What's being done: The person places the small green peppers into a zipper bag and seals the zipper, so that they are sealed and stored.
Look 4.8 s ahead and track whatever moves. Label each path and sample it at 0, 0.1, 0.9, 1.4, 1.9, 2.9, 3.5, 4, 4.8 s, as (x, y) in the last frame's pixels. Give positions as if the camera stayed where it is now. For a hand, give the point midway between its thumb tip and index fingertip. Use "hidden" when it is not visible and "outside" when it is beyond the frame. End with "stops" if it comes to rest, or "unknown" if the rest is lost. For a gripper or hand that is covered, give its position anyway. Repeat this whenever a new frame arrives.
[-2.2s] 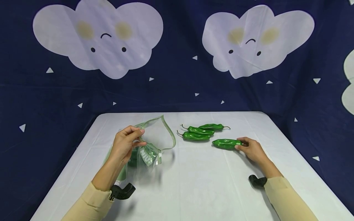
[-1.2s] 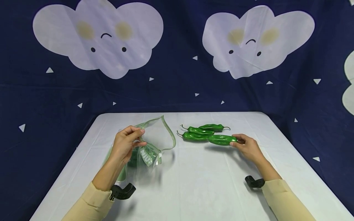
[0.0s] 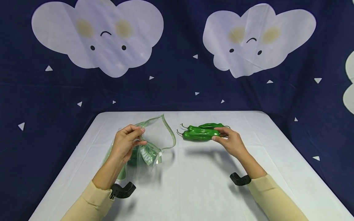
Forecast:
small green pepper: (205, 133) (202, 133) (185, 132) (178, 132) (170, 132) (161, 134) (156, 135) (154, 136) (145, 138)
right hand: (213, 133) (211, 133) (195, 131) (188, 130) (180, 130) (167, 132) (161, 132) (158, 133) (156, 134)

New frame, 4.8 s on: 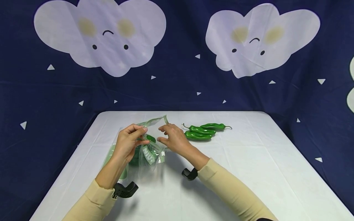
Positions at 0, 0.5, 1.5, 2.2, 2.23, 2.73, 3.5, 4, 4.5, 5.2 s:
right hand: (158, 134) (165, 133) (183, 130) (194, 130) (194, 130) (200, 130) (201, 132) (203, 133) (204, 136) (204, 137)

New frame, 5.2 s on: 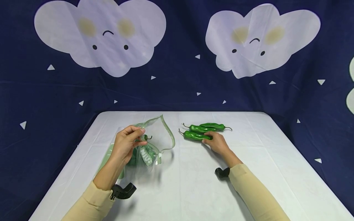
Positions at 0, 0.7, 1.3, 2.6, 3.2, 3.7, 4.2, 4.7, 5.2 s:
small green pepper: (197, 136) (199, 136) (199, 134) (194, 132) (185, 135) (176, 138) (169, 140) (164, 139) (159, 138)
right hand: (204, 137) (206, 136) (208, 135) (203, 131) (194, 133) (184, 136) (178, 137) (171, 136) (165, 135)

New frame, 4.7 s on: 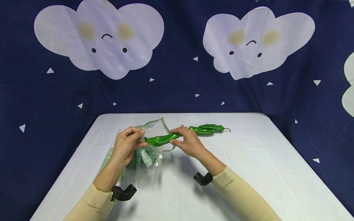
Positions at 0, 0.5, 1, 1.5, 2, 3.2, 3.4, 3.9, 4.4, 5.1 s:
small green pepper: (163, 140) (158, 139) (155, 139) (153, 140) hidden hidden hidden hidden hidden hidden
right hand: (170, 137) (164, 136) (158, 137) (155, 138) (156, 137) (178, 132) (182, 131) (191, 128) (197, 128) (203, 128)

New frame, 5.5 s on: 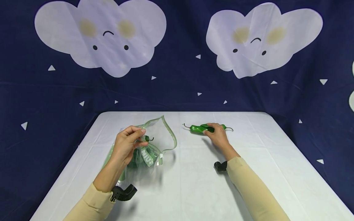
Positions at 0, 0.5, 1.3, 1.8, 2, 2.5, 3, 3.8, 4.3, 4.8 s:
small green pepper: (202, 130) (204, 129) (204, 129) (204, 130) (205, 131) (205, 131) (204, 132) (210, 142) (205, 147) (190, 145)
right hand: (206, 128) (208, 129) (209, 132) (210, 131) (211, 131) (211, 131) (210, 131) (208, 136) (202, 138) (194, 137)

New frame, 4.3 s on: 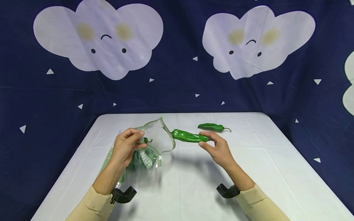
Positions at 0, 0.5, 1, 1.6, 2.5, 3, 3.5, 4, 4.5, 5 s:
small green pepper: (190, 137) (183, 137) (175, 136) (166, 135) (158, 135) (155, 136) (153, 136) (151, 137) (149, 142) (149, 142)
right hand: (200, 138) (192, 138) (184, 136) (174, 135) (166, 134) (161, 134) (157, 135) (154, 136) (151, 137) (155, 136)

